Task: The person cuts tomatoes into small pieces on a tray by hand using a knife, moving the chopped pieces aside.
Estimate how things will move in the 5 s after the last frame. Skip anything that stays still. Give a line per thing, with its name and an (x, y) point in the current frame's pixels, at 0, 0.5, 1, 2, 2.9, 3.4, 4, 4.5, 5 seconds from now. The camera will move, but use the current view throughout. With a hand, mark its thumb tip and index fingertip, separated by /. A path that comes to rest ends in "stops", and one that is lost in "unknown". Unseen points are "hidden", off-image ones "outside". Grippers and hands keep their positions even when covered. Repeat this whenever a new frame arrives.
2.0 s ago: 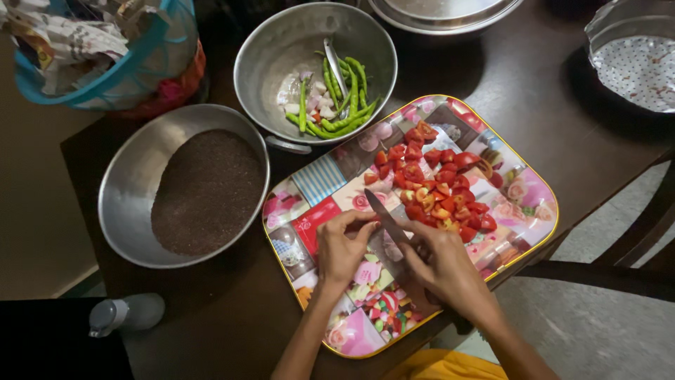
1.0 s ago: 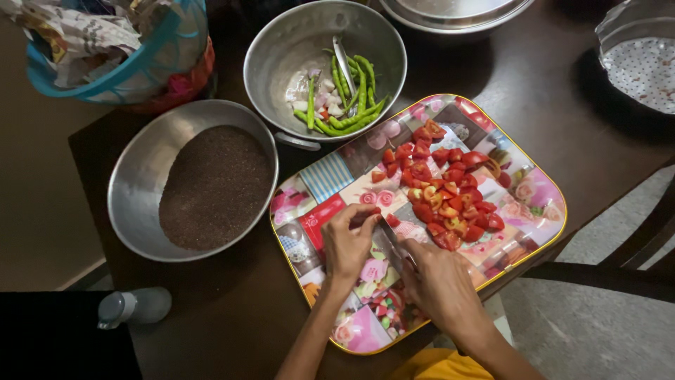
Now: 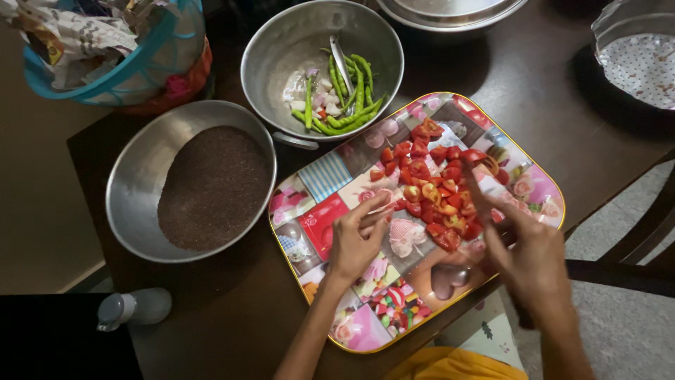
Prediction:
black-handled knife: (483, 207) (524, 176) (479, 174) (468, 182) (473, 185) (463, 179) (448, 196) (416, 248) (423, 223)
pile of chopped tomatoes: (443, 199) (443, 199) (452, 200) (447, 207) (445, 209) (448, 212) (453, 220) (451, 206) (451, 206)
red tomato wedge: hidden hidden hidden (419, 176) (419, 176) (419, 176) (391, 197) (368, 216) (371, 220)
left hand: (384, 221)/(385, 193) (393, 219)/(393, 198) (383, 216)/(386, 194) (399, 222)/(391, 189) (410, 225)/(393, 179) (418, 232)/(400, 185) (378, 220)/(374, 193) (352, 223)/(373, 198) (371, 228)/(367, 212)
right hand: (487, 227)/(487, 195) (538, 202)/(532, 173) (503, 198)/(482, 175) (492, 206)/(466, 183) (526, 214)/(489, 193) (505, 198)/(467, 186) (481, 216)/(445, 198) (449, 282)/(422, 247) (452, 257)/(436, 221)

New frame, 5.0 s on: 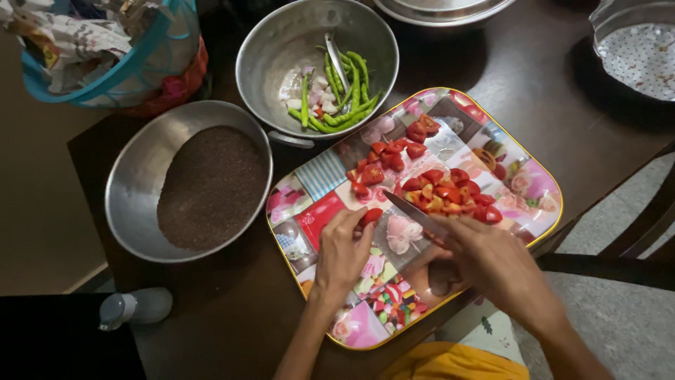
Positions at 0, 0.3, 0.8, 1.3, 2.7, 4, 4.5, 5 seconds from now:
black-handled knife: (422, 218) (404, 228) (415, 228) (420, 227) (396, 228) (393, 220) stops
left hand: (370, 224)/(366, 209) (371, 223)/(367, 211) (359, 227)/(362, 202) (372, 233)/(375, 201) (374, 217)/(372, 209) (383, 223)/(382, 214) (383, 223)/(380, 213) (373, 211)/(374, 203)
right hand: (451, 253)/(434, 217) (423, 257)/(411, 226) (435, 257)/(423, 230) (440, 259)/(427, 230) (413, 266)/(408, 234) (405, 256)/(400, 223) stops

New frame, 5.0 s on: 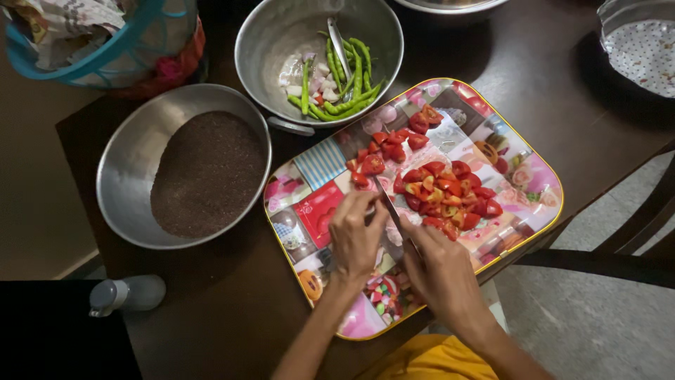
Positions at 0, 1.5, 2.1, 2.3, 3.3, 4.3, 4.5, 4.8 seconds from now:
black-handled knife: (393, 213) (393, 219) (393, 223) (394, 223) (387, 210) (398, 218) (406, 219) (408, 215)
left hand: (377, 203)/(378, 194) (379, 210)/(379, 202) (379, 210)/(378, 201) (380, 211)/(378, 203) (378, 213)/(376, 200) (376, 215)/(372, 213) (374, 206)/(368, 194) (359, 196)/(354, 178)

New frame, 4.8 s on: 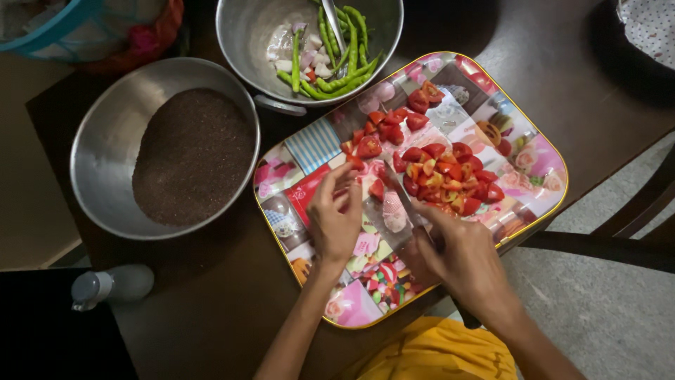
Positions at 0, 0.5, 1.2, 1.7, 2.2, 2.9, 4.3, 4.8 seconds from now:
black-handled knife: (409, 204) (407, 202) (410, 202) (415, 203) (410, 203) (394, 212) (391, 214) (394, 227)
red tomato chunk: (355, 163) (355, 163) (364, 162) (371, 161) (374, 187) (374, 194) (375, 193) (359, 186)
left hand: (356, 183)/(351, 164) (347, 186)/(346, 170) (377, 161)/(363, 133) (376, 169)/(374, 160) (373, 190)/(368, 187) (369, 194)/(366, 188) (372, 197)/(371, 193) (356, 187)/(357, 181)
right hand: (419, 236)/(414, 205) (419, 236)/(413, 205) (427, 234)/(421, 207) (426, 232)/(423, 203) (424, 236)/(419, 205) (404, 250)/(403, 217) (397, 242)/(395, 218) (400, 251)/(403, 231)

